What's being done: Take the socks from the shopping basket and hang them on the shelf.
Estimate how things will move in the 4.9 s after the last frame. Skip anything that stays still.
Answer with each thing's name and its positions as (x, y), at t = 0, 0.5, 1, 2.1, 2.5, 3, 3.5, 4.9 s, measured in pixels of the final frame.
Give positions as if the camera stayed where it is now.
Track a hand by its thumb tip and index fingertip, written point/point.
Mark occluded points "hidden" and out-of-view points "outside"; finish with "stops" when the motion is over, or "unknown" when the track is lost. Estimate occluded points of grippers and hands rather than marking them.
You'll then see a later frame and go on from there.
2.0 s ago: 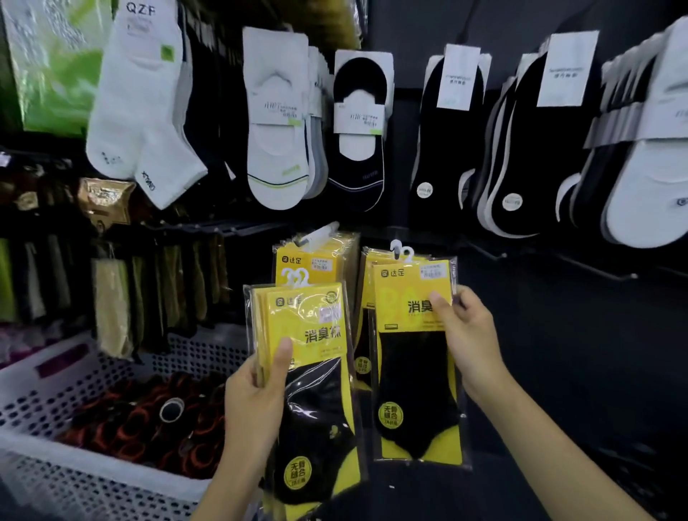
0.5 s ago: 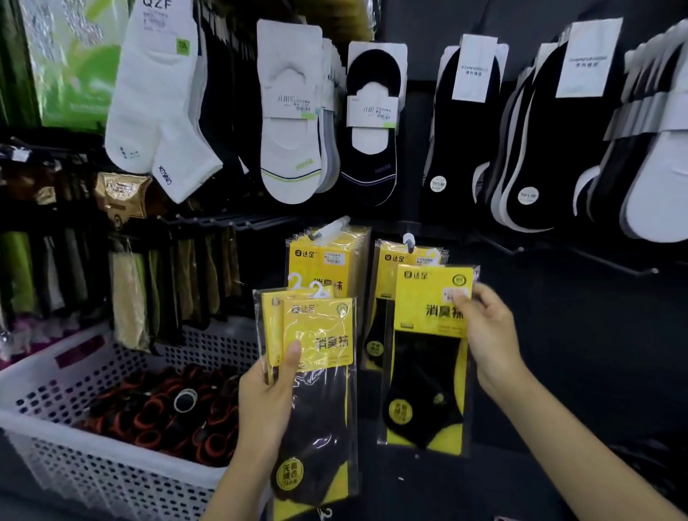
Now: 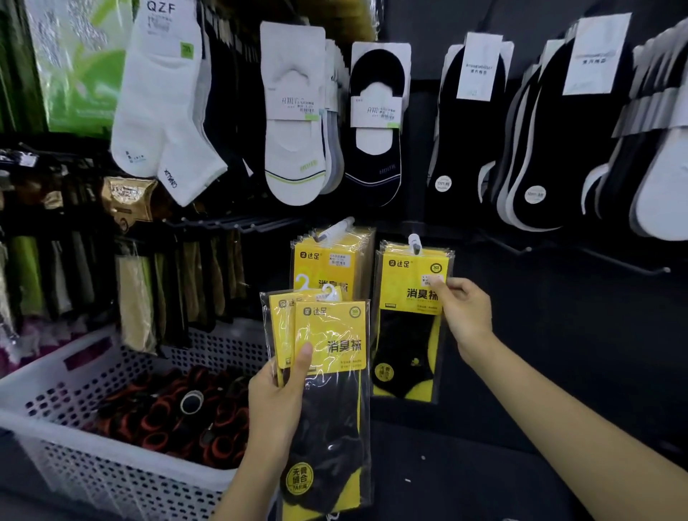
yellow pack of black socks: (409, 325) (407, 309) (407, 309) hidden hidden hidden hidden hidden
yellow pack of black socks: (328, 406) (355, 431) (434, 350) (419, 267) hidden hidden hidden hidden
yellow pack of black socks with red logo: (279, 338) (317, 348) (315, 382) (408, 382) (419, 346) (411, 302) (407, 289) (407, 289)
left hand: (305, 345)/(309, 347) (350, 365)/(345, 363) (299, 339)/(319, 341) (401, 336)/(397, 323) (406, 301)/(378, 273) (410, 293)/(380, 268) outside outside
right hand: (432, 277)/(433, 280) (390, 355)/(384, 348) (455, 288)/(454, 282) (433, 314)/(428, 304) (434, 279)/(431, 274) (440, 314)/(436, 322) outside outside

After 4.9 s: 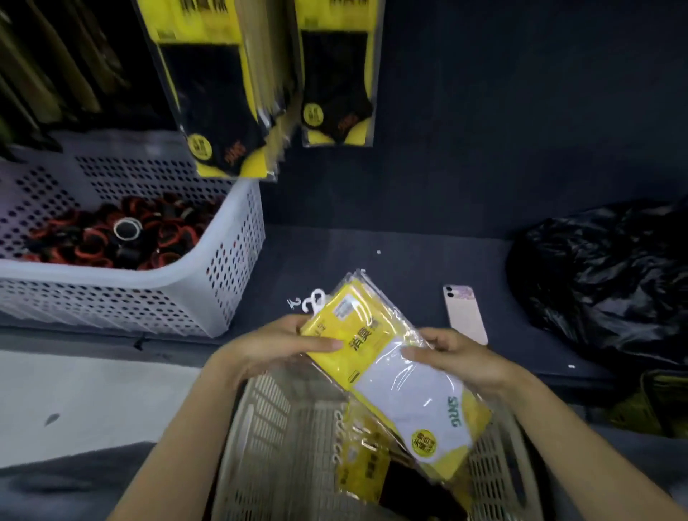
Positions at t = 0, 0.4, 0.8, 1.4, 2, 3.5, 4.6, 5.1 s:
yellow pack of white socks: (396, 376) (364, 192) outside outside outside (254, 18) hidden hidden
yellow pack of black socks with green logo: hidden hidden hidden outside hidden outside outside (287, 34)
left hand: (342, 352)/(346, 339) (339, 169)/(353, 148) (298, 78)/(300, 84) outside/(182, 32) (240, 48)/(221, 20) (149, 1)/(182, 20) (203, 37)/(207, 46) outside
right hand: (400, 354)/(392, 350) (388, 212)/(377, 203) (323, 31)/(338, 17) outside (306, 49)/(310, 53) (367, 2)/(359, 10) outside/(240, 8) outside

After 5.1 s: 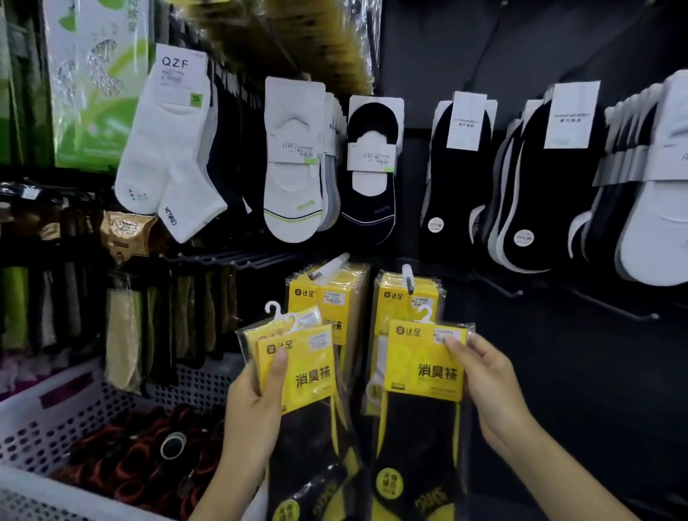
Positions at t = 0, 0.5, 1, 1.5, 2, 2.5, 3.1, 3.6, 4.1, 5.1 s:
yellow pack of black socks with green logo: (421, 424) (395, 365) (390, 342) (390, 342) hidden hidden hidden hidden hidden hidden
yellow pack of black socks with green logo: (306, 424) (307, 420) (339, 446) (435, 399) (402, 362) (407, 331) (407, 331) hidden hidden hidden
yellow pack of black socks: (263, 338) (265, 351) (293, 381) (302, 418) (325, 429) (349, 458) (377, 451) (416, 392) (405, 355) (391, 339)
left hand: (282, 350)/(296, 345) (290, 354)/(301, 349) (330, 379)/(327, 377) (276, 352)/(300, 356) (310, 363)/(323, 359) (353, 392)/(369, 387) (373, 386)/(386, 383) (373, 338)/(376, 317) (395, 335)/(370, 309) outside
right hand: (445, 335)/(434, 329) (424, 306)/(427, 306) (366, 384)/(357, 373) (455, 315)/(446, 313) (425, 317)/(444, 321) (382, 360)/(368, 348) (412, 356)/(394, 352) (437, 315)/(428, 309) (423, 335)/(415, 343) outside

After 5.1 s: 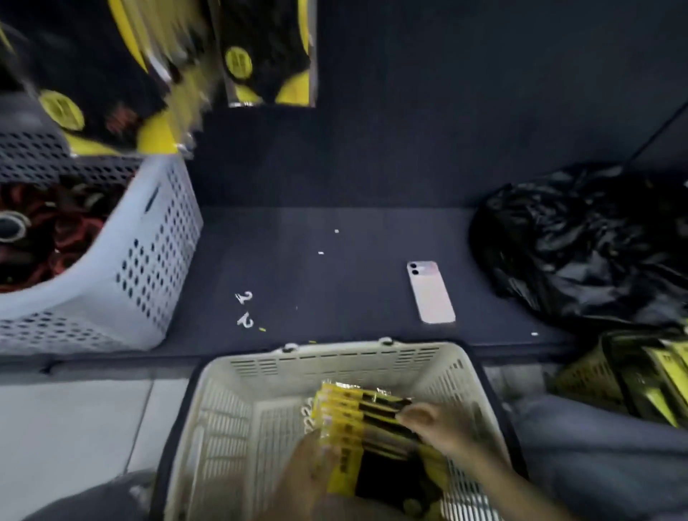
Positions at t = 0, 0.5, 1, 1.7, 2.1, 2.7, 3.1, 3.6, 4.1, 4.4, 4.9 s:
yellow pack of black socks with red logo: hidden hidden hidden hidden hidden hidden hidden (213, 15) (259, 9) outside outside
yellow pack of gray socks: hidden hidden hidden hidden hidden hidden hidden hidden outside outside (201, 46)
yellow pack of black socks with red logo: (382, 473) (383, 478) (376, 467) (245, 392) hidden outside outside outside outside outside outside
left hand: (334, 451)/(333, 429) (334, 463)/(327, 456) (332, 464)/(319, 444) (277, 309)/(268, 232) (125, 62)/(101, 3) outside outside (48, 48)/(81, 42) outside outside outside
right hand: (399, 426)/(403, 421) (359, 469)/(372, 417) (362, 457)/(365, 407) (396, 183)/(328, 175) outside outside outside outside outside outside outside

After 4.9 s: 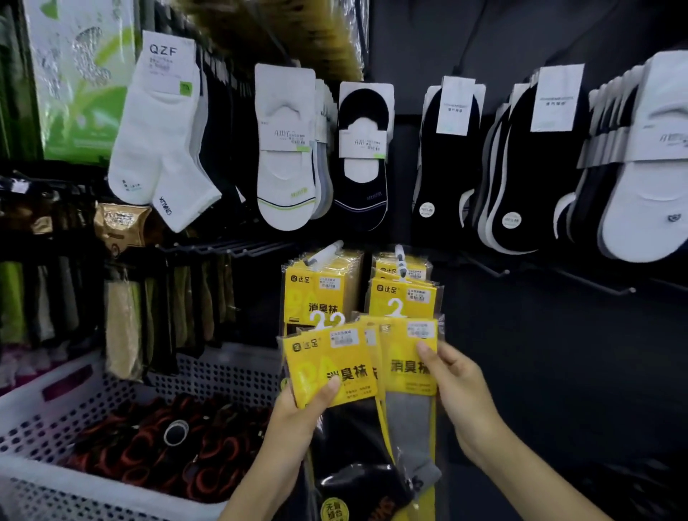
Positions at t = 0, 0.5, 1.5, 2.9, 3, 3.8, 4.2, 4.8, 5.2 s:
yellow pack of gray socks: (412, 414) (406, 373) (400, 291) hidden hidden hidden hidden hidden hidden
yellow pack of black socks: (372, 360) (325, 345) (399, 401) (396, 290) (396, 290) hidden hidden hidden hidden
yellow pack of black socks with red logo: (346, 424) (299, 384) (323, 416) (399, 406) (418, 395) (400, 326) stops
left hand: (341, 379)/(338, 361) (289, 354)/(293, 344) (318, 370)/(316, 363) (379, 376)/(367, 342) (392, 369)/(379, 334) (394, 312)/(363, 293) outside outside outside
right hand: (419, 343)/(403, 337) (420, 299)/(410, 301) (420, 339)/(412, 331) (432, 338)/(421, 336) (446, 324)/(435, 325) (423, 323)/(425, 329) outside outside outside

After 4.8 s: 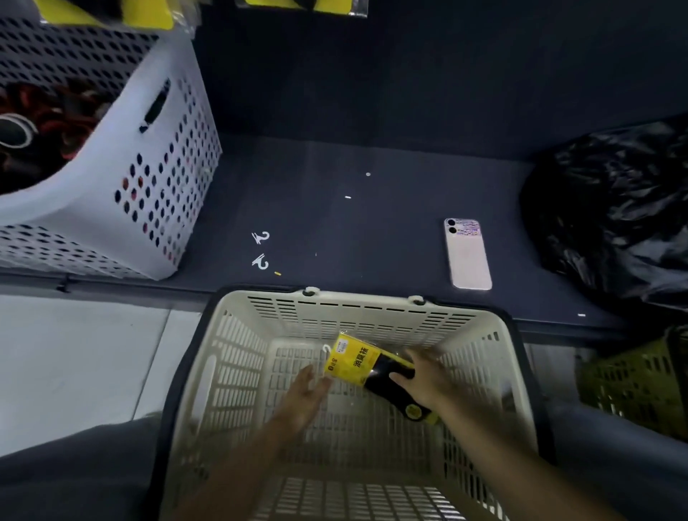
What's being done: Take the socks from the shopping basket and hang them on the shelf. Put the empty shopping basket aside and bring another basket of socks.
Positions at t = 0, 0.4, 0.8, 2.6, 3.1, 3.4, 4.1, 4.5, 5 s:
yellow pack of black socks with red logo: (382, 376) (376, 409) (338, 367) outside stops
beige shopping basket with black handles: (353, 414) (353, 414) (353, 414) (339, 400) (55, 437) outside (195, 412) stops
green shopping basket full of sock packs: (640, 387) (640, 387) (640, 387) (640, 387) outside outside outside outside outside
left hand: (330, 375)/(314, 364) (322, 385)/(305, 393) (298, 314)/(311, 300) (444, 450)/(435, 416) (257, 481)/(262, 434) (234, 426)/(209, 362) (639, 480)/(591, 430) (590, 467)/(561, 446) (427, 432)/(431, 472)
right hand: (390, 372)/(403, 350) (377, 390)/(382, 395) (367, 340)/(365, 336) (497, 395)/(504, 377) (250, 391)/(245, 367) (242, 379)/(246, 364) outside (672, 461)/(664, 444) (560, 468)/(538, 442)

